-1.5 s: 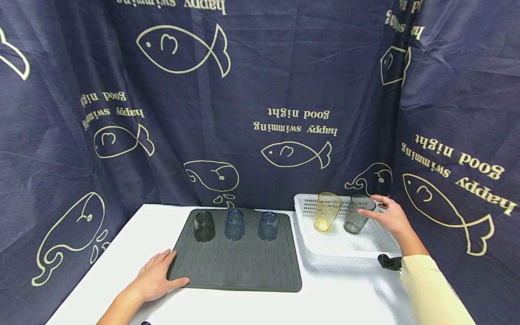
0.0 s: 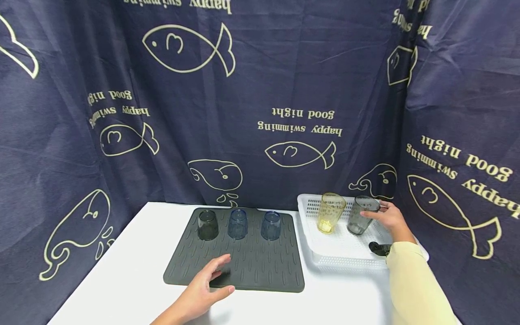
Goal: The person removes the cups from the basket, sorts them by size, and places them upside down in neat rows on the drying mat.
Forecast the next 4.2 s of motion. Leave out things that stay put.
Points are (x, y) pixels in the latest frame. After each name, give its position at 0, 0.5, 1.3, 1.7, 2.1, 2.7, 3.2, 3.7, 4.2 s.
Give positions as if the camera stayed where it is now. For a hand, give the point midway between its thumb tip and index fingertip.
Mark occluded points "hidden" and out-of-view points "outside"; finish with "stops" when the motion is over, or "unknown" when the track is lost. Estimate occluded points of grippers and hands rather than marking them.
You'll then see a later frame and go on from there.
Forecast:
tall gray glass: (362, 215) (362, 215) (361, 216) (363, 214) (362, 210) (353, 216) (339, 226) (326, 236) (313, 248)
left hand: (233, 272) (241, 270) (245, 269) (247, 267) (253, 265) (260, 257) (269, 253) (276, 250) (281, 249)
right hand: (376, 209) (370, 215) (365, 216) (367, 211) (367, 204) (358, 208) (344, 220) (329, 230) (315, 244)

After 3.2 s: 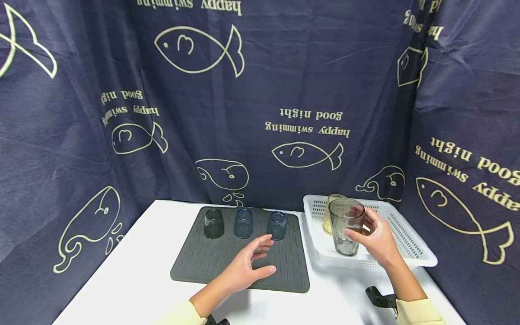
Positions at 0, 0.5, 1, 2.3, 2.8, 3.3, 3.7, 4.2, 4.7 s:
tall gray glass: (346, 227) (333, 236) (319, 249) (299, 264) (300, 263) (295, 264) (293, 268) (289, 268) (286, 267)
left hand: (275, 252) (282, 249) (288, 249) (296, 262) (283, 258) (273, 259) (271, 263) (268, 264) (263, 261)
right hand: (350, 221) (336, 231) (321, 245) (300, 268) (307, 264) (314, 262) (312, 270) (308, 271) (303, 269)

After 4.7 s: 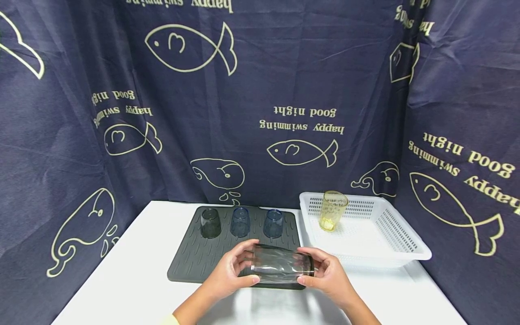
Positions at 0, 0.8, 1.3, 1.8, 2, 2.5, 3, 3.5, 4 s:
tall gray glass: (282, 265) (269, 259) (262, 253) (257, 248) (255, 247) (248, 244) (235, 241) (230, 237) (227, 236)
left hand: (260, 259) (241, 259) (210, 258) (189, 261) stops
right hand: (300, 266) (287, 259) (278, 253) (274, 246) (271, 245) (263, 240) (248, 233) (241, 230) (233, 226)

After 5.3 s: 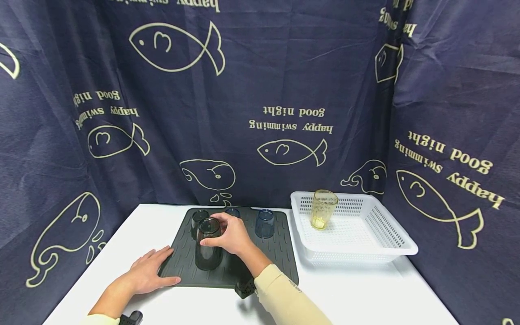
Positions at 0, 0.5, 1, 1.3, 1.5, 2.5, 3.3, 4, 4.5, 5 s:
right hand: (204, 232) (204, 232) (204, 231) (203, 231) (203, 231) (204, 232) (203, 232) (218, 243) (242, 254) (264, 261)

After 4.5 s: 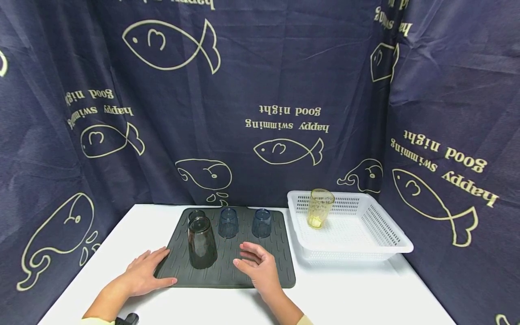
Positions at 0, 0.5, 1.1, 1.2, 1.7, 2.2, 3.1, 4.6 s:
left hand: (171, 267) (171, 266) (171, 267) (171, 267) (171, 266) (171, 266) (180, 266) (225, 276)
right hand: (238, 254) (261, 261) (291, 257) (296, 255) (317, 239) (330, 220) (334, 203) (329, 200)

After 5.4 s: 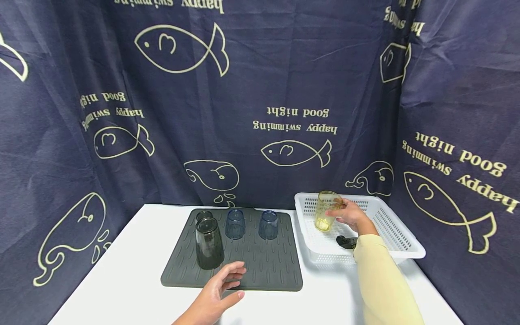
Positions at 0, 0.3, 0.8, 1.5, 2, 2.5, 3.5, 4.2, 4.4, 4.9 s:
tall yellow glass: (327, 210) (326, 210) (329, 206) (328, 210) (323, 215) (312, 228) (287, 258) (279, 264) stops
left hand: (243, 276) (246, 273) (250, 269) (251, 264) (255, 259) (263, 249) (272, 257) (276, 261) (276, 261) (268, 260)
right hand: (331, 208) (330, 206) (333, 202) (333, 201) (326, 207) (315, 220) (287, 261) (282, 268) (281, 269) (282, 263)

